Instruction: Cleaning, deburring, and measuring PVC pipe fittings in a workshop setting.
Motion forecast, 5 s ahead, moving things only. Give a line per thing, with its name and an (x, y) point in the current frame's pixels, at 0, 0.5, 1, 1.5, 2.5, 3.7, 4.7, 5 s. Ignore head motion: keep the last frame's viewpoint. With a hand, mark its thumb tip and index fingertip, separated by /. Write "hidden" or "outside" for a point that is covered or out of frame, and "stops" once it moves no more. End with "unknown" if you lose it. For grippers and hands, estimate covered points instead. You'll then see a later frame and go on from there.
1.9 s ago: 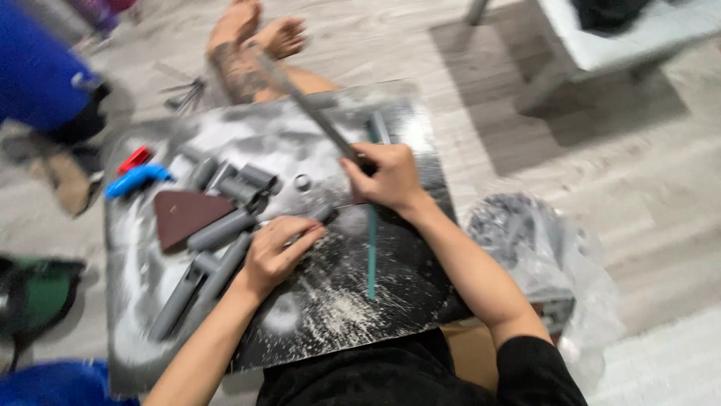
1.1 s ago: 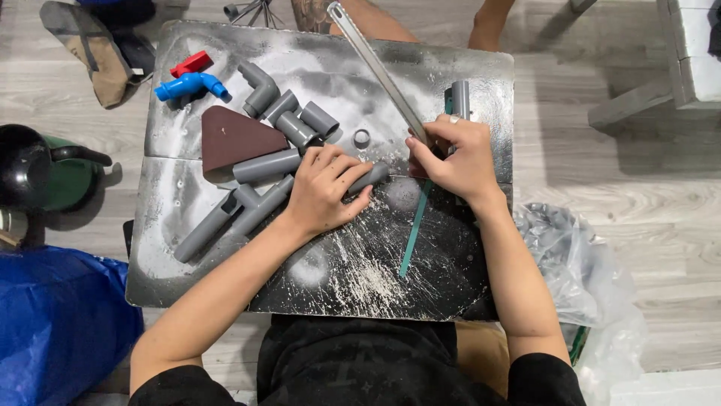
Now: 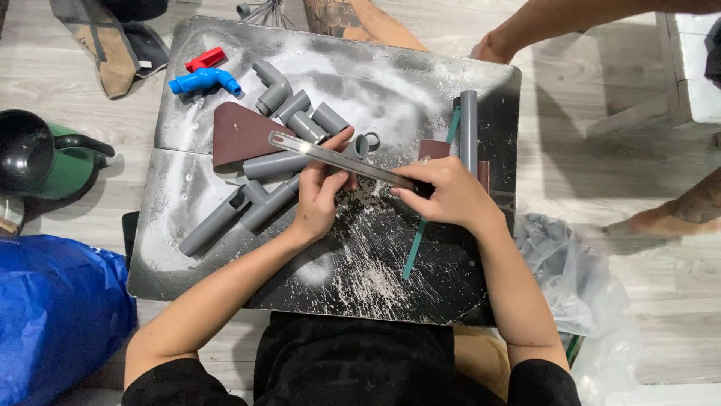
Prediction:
metal hand saw with black handle: (349, 164) (343, 162) (340, 163) (341, 166) (333, 172) (335, 173) (333, 183) (333, 184)
left hand: (343, 169)/(350, 131) (350, 169)/(361, 131) (360, 173)/(360, 136) (356, 171)/(358, 138) (356, 175)/(351, 136) (358, 177)/(354, 139) (357, 181)/(364, 147) (359, 187)/(362, 154)

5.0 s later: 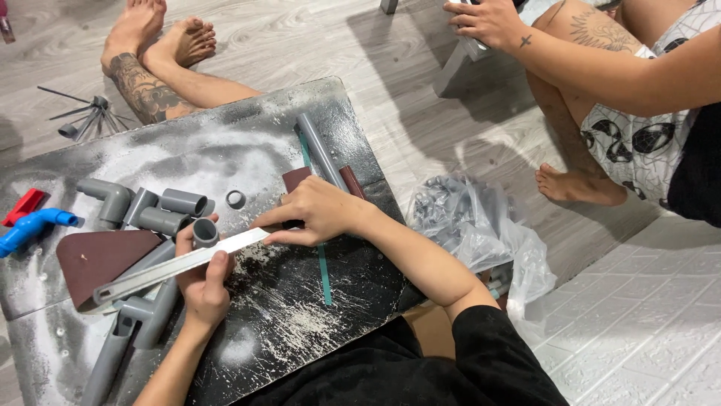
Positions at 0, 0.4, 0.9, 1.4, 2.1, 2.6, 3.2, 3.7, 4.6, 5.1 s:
metal hand saw with black handle: (191, 261) (194, 256) (197, 253) (199, 251) (198, 253) (200, 251) (198, 255) (196, 258) (205, 251) (210, 244)

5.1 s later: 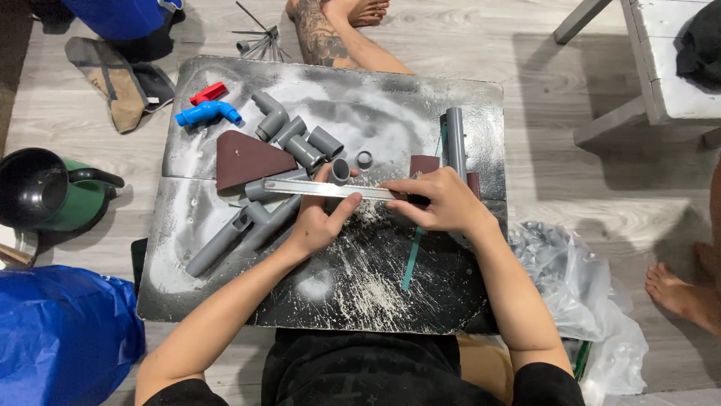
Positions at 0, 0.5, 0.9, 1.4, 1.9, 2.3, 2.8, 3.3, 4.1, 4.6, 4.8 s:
metal hand saw with black handle: (341, 191) (344, 191) (390, 215) (373, 221) stops
short grey PVC pipe: (338, 176) (343, 175) (356, 198) (382, 179) (365, 186) stops
black paint-stained lap table: (331, 187) (331, 187) (331, 187) (331, 187) (331, 187) (341, 192) (335, 201) (323, 218) (279, 239) (272, 235) (273, 230)
left hand: (365, 195)/(358, 175) (366, 196)/(365, 172) (386, 198)/(371, 183) (402, 190)/(380, 173) (344, 279)/(347, 254) (315, 298)/(324, 276) (314, 295)/(318, 281) (306, 320)/(308, 315) (322, 367)/(312, 352) (303, 343)/(345, 339) (303, 341)/(344, 337)
right hand: (393, 202)/(386, 191) (395, 203)/(390, 189) (403, 229)/(408, 226) (423, 268)/(436, 284) (420, 331)/(439, 317) (424, 328)/(453, 318) (430, 327)/(462, 309) (426, 337)/(457, 306) (411, 319)/(463, 311) (410, 334)/(463, 324) (445, 314)/(491, 319)

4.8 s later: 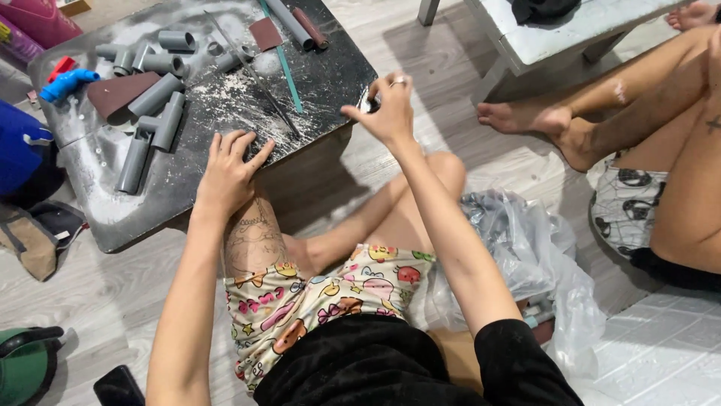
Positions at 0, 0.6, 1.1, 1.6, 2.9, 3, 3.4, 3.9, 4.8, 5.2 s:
metal hand saw with black handle: (252, 76) (252, 76) (252, 76) (252, 76) (252, 76) (252, 76) (252, 76) (235, 58) (209, 58) (212, 48)
short grey PVC pipe: (233, 60) (233, 60) (233, 60) (233, 60) (233, 60) (245, 55) (245, 57) (227, 60) (167, 27) (197, 36)
black paint-stained lap table: (201, 92) (202, 96) (222, 92) (241, 83) (218, 73) stops
left hand: (248, 174)/(272, 142) (237, 182)/(267, 150) (247, 169)/(281, 150) (274, 173)/(288, 138) (240, 84)/(255, 73) (243, 71)/(250, 67) (247, 71)/(245, 55) (233, 69)/(229, 66) (179, 36)/(169, 35) (207, 47)/(198, 44)
right hand: (341, 108)/(373, 99) (355, 113)/(378, 86) (361, 119)/(389, 99) (359, 111)/(388, 100) (272, 52)/(274, 54) (259, 53)/(260, 53) (265, 41)/(259, 42) (251, 84)/(267, 73) (245, 69)/(251, 72) (245, 66)/(249, 68)

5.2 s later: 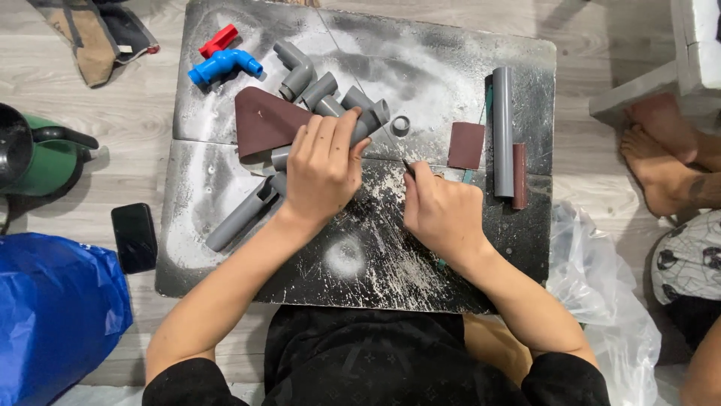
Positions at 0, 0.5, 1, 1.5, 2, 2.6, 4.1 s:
metal hand saw with black handle: (374, 115) (349, 113) (347, 116) (345, 111) (339, 113) (360, 123) (350, 132)
short grey PVC pipe: (367, 122) (321, 99) (313, 93) (330, 104) (329, 115) (346, 136) (345, 142)
left hand: (373, 135)/(357, 109) (329, 107)/(313, 81) (343, 122)/(328, 97) (341, 118)/(320, 91) (338, 122)/(325, 95) (352, 138)/(348, 113) (356, 147)/(341, 126)
right hand: (411, 176)/(413, 172) (405, 182)/(404, 175) (396, 184)/(401, 175) (406, 186)/(415, 184) (410, 180)/(409, 167) (411, 182)/(413, 170) (405, 185)/(400, 177)

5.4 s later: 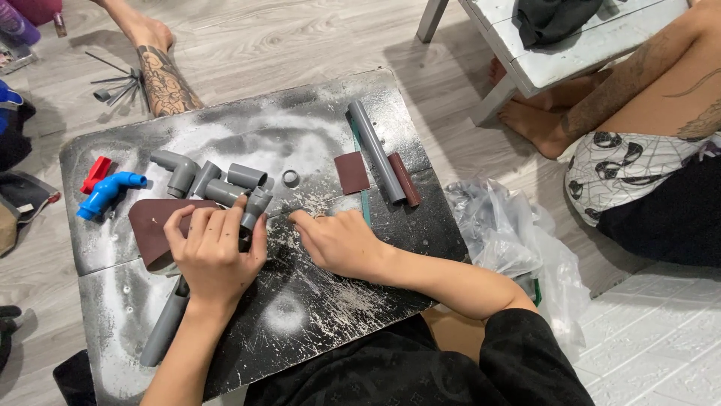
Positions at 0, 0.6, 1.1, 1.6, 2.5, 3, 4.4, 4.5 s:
metal hand saw with black handle: (239, 200) (228, 186) (230, 186) (231, 185) stops
short grey PVC pipe: (254, 211) (239, 205) stops
left hand: (258, 214)/(244, 200) (242, 209)/(226, 192) (244, 204)/(225, 189) (244, 204)/(227, 188) (248, 204)/(230, 188) (247, 205)/(227, 190) (247, 200)/(227, 189) (248, 199)/(228, 188)

